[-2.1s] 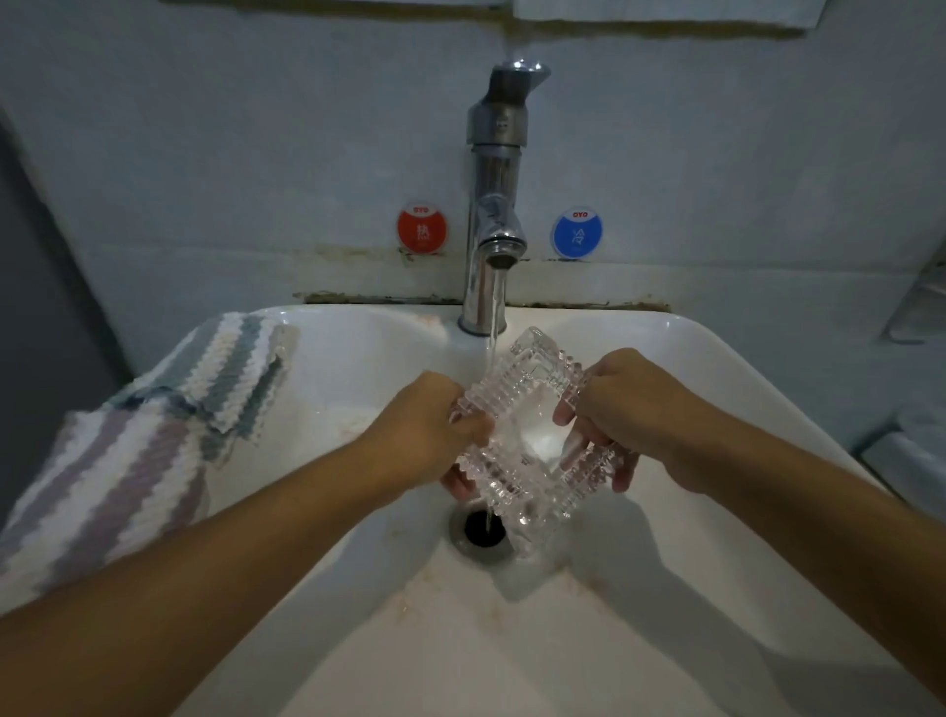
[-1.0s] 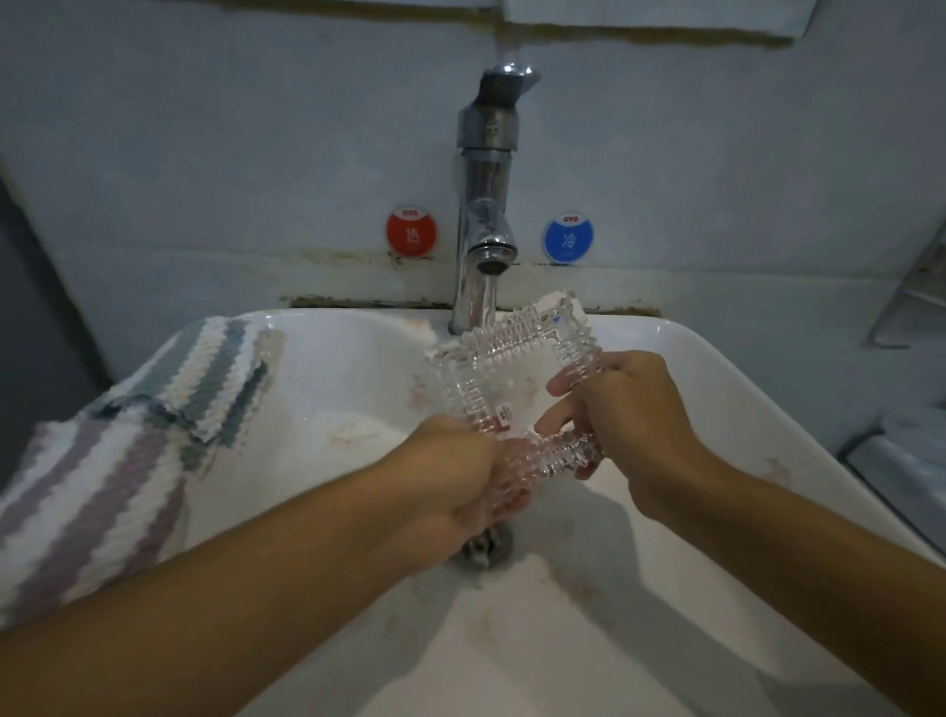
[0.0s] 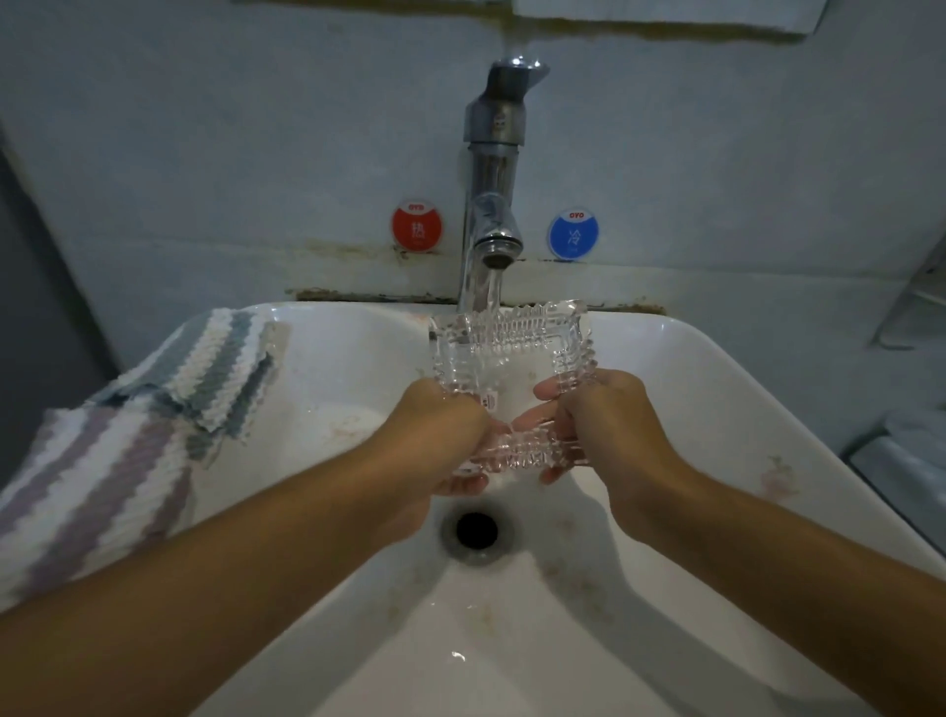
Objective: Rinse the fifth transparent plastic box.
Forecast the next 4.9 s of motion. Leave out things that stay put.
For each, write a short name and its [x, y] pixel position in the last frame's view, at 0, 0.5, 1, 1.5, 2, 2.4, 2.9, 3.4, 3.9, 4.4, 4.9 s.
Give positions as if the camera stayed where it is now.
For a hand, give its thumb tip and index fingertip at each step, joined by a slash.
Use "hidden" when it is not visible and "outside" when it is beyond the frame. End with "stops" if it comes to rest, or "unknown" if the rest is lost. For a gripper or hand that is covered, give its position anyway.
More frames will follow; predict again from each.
transparent ribbed square box: [514, 387] [502, 405] [475, 417] [456, 428] [460, 429] [494, 417] [491, 395] [489, 396] [466, 476] [477, 460] [507, 408]
left hand: [484, 440]/[489, 411] [476, 363]/[459, 386] [459, 354]/[437, 383] [445, 367]/[424, 397] [444, 362]/[424, 398] [450, 354]/[441, 393] [436, 356]/[441, 392] [438, 375]/[440, 407] [504, 394]/[460, 410] [500, 380]/[471, 395] [477, 401]/[457, 366]
right hand: [561, 424]/[532, 394] [529, 388]/[539, 372] [518, 404]/[512, 414] [506, 428]/[487, 432] [507, 421]/[488, 425] [492, 452]/[490, 445] [501, 453]/[471, 443] [503, 446]/[476, 440] [515, 475]/[496, 471] [534, 455]/[510, 460] [561, 411]/[547, 413]

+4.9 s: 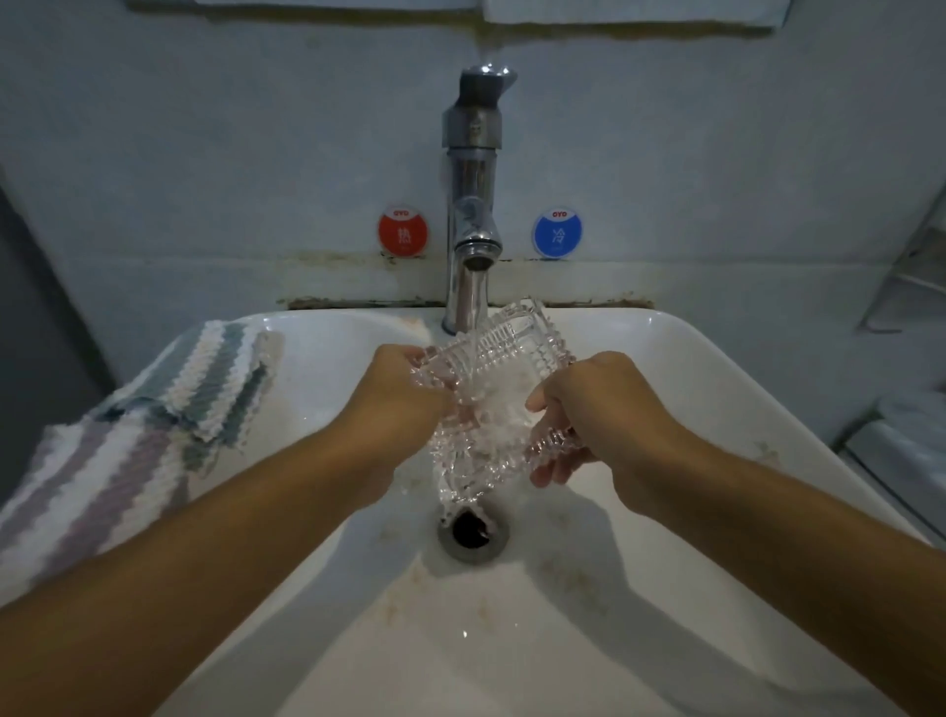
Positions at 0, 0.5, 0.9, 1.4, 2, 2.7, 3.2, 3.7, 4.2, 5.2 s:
transparent ribbed square box: [497, 407] [498, 389] [504, 419] [493, 411] [489, 398] [506, 433] [497, 435] [481, 421] [497, 427] [518, 441]
left hand: [467, 400]/[447, 367] [448, 412]/[469, 409] [452, 388]/[452, 398] [435, 364]/[436, 387] [466, 393]/[454, 374] [497, 455]/[478, 409] [450, 381]/[453, 394] [431, 386]/[448, 386] [434, 383]/[427, 365] unknown
right hand: [550, 407]/[536, 410] [542, 382]/[536, 401] [544, 386]/[560, 422] [457, 464]/[472, 464] [524, 433]/[491, 424] [502, 449]/[515, 438] [520, 412]/[519, 431] [529, 470]/[465, 423] [527, 419]/[509, 419] [564, 302]/[547, 374]

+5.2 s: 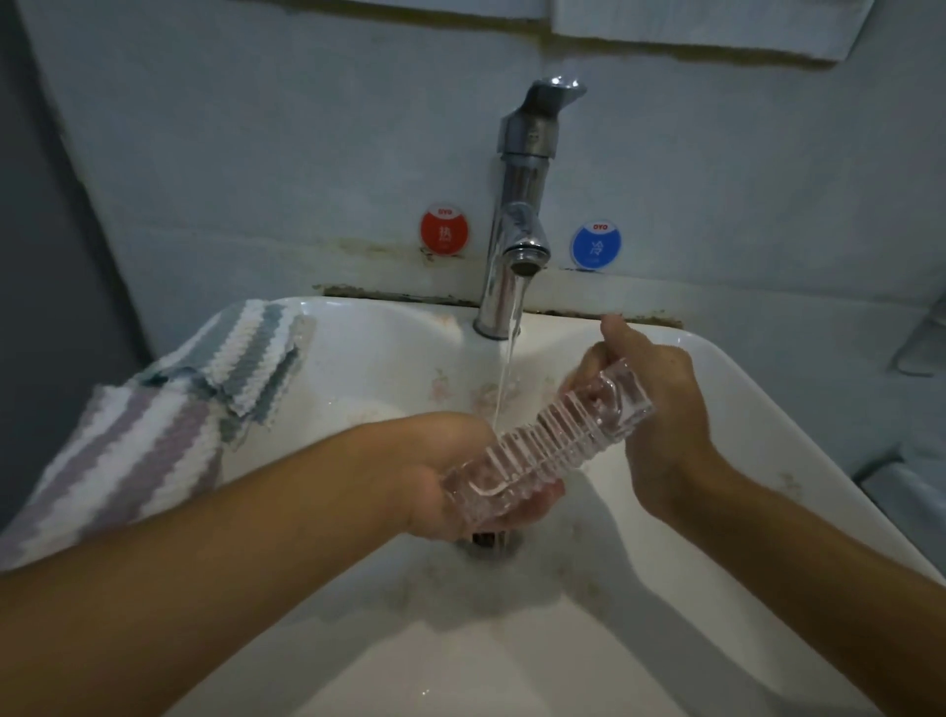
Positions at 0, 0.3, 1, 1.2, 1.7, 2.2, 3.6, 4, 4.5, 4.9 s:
transparent ribbed square box: [547, 446] [565, 427] [568, 435] [549, 421] [551, 446] [560, 432] [536, 456] [535, 463] [528, 455] [522, 449]
right hand: [605, 315]/[582, 383] [636, 343]/[616, 371] [591, 348]/[578, 391] [597, 334]/[572, 384] [593, 356]/[585, 392] [613, 352]/[600, 384] [534, 351]/[536, 401] [531, 356]/[541, 408] [535, 356]/[550, 401] [536, 351]/[543, 409]

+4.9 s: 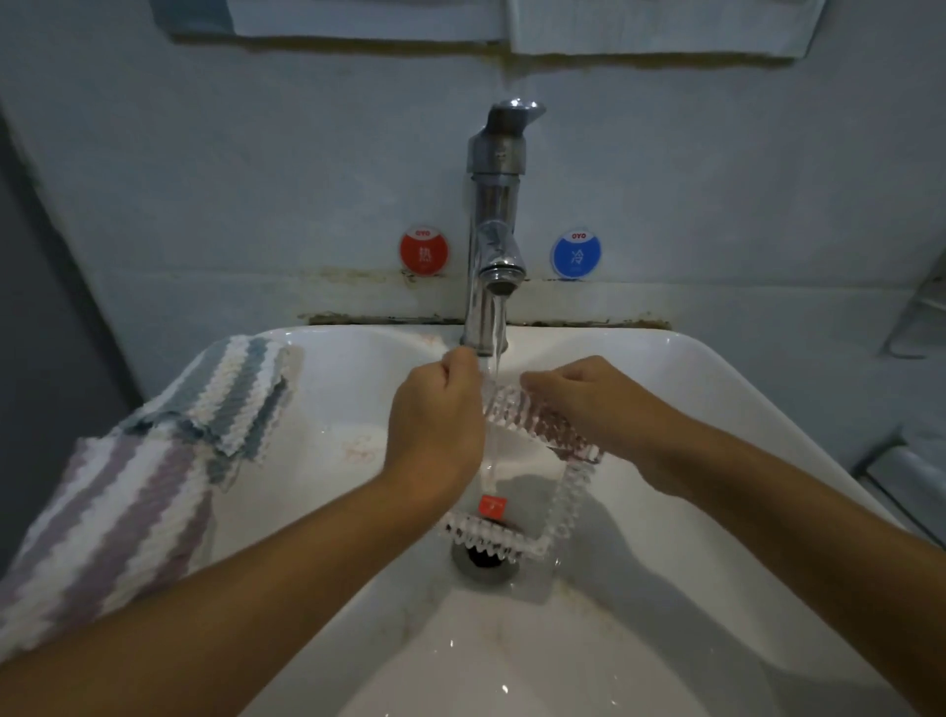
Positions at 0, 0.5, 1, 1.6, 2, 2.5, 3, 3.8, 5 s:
transparent ribbed square box: [514, 467] [501, 440] [503, 465] [510, 478] [517, 478] [500, 464] [501, 440] [516, 465] [507, 460]
left hand: [454, 339]/[478, 401] [408, 385]/[441, 416] [483, 318]/[505, 394] [486, 332]/[509, 403] [494, 336]/[518, 410] [444, 329]/[476, 389] [420, 378]/[455, 411] [495, 331]/[495, 409] [475, 335]/[481, 387]
right hand: [522, 367]/[534, 424] [574, 365]/[533, 423] [522, 359]/[522, 434] [502, 348]/[508, 414] [497, 340]/[503, 414] [503, 344]/[518, 423] [555, 339]/[541, 426] [540, 329]/[505, 401] [529, 332]/[538, 421]

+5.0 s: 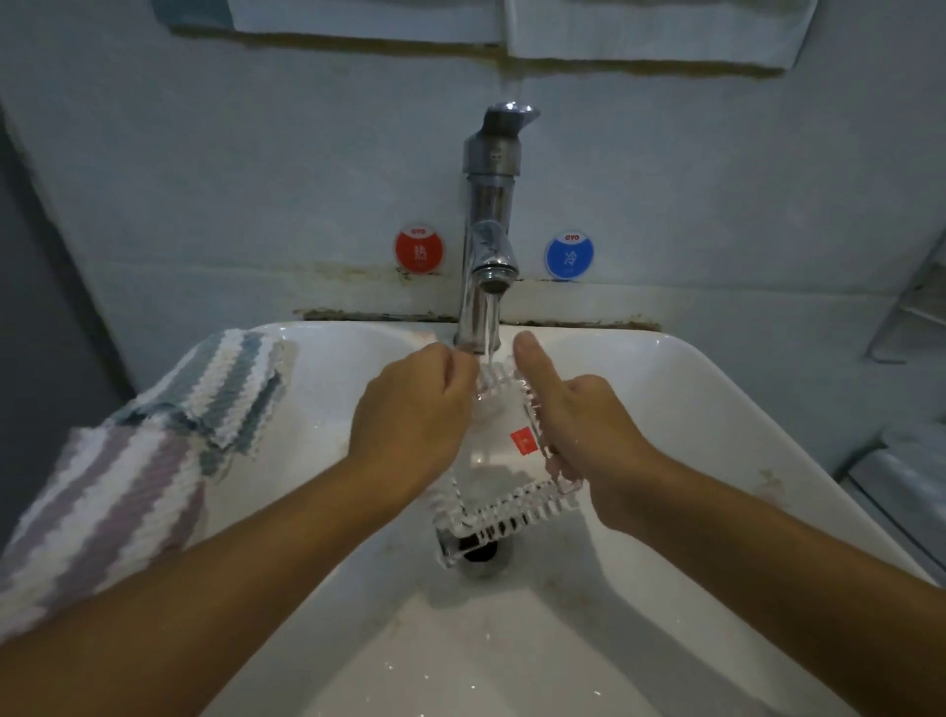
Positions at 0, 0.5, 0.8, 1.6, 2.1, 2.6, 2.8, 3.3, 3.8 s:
transparent ribbed square box: [497, 455] [497, 447] [516, 445] [513, 414] [526, 417] [486, 412] [466, 402] [477, 411] [510, 436]
left hand: [467, 333]/[473, 383] [407, 353]/[444, 374] [523, 378]/[472, 366] [434, 335]/[469, 356] [500, 366]/[484, 371] [428, 319]/[443, 380] [393, 322]/[411, 387] [401, 329]/[440, 385] [466, 339]/[464, 377]
right hand: [520, 330]/[527, 418] [497, 362]/[524, 385] [575, 354]/[538, 409] [556, 329]/[529, 373] [568, 334]/[532, 379] [477, 382]/[497, 355] [461, 459]/[472, 348] [530, 351]/[500, 356] [562, 341]/[528, 399]

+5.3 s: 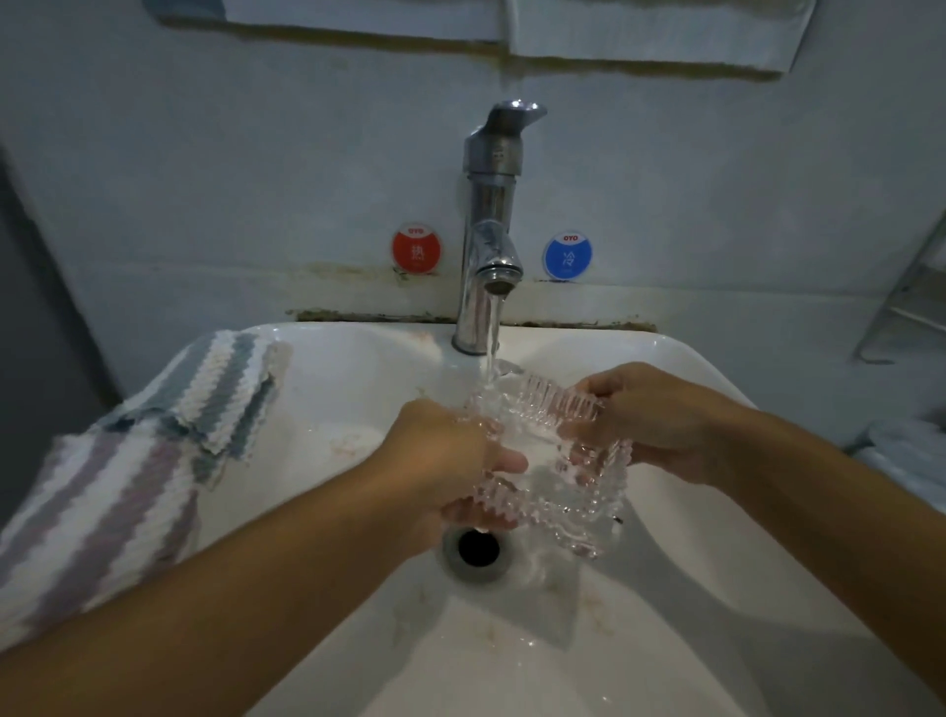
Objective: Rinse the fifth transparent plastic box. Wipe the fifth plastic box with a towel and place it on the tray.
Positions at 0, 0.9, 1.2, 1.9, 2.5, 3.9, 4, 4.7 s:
transparent ribbed square box: [547, 461] [509, 491] [505, 460] [499, 467] [525, 431] [629, 442] [641, 443] [642, 470]
purple and white striped towel: [98, 528] [98, 528] [98, 528] [98, 528] [98, 528] [94, 591] [94, 595] [394, 490]
chrome faucet handle: [511, 117] [511, 117] [511, 117] [504, 145] [499, 146] hidden hidden hidden
left hand: [506, 448]/[503, 436] [534, 438]/[484, 472] [503, 373]/[448, 410] [464, 188]/[489, 115] [506, 421]/[468, 433] [188, 374]/[160, 364] [114, 410]/[54, 424] [368, 393]/[374, 384]
right hand: [568, 441]/[554, 429] [513, 450]/[529, 474] [520, 425]/[522, 440] [519, 432]/[521, 441] [545, 416]/[542, 414] unknown

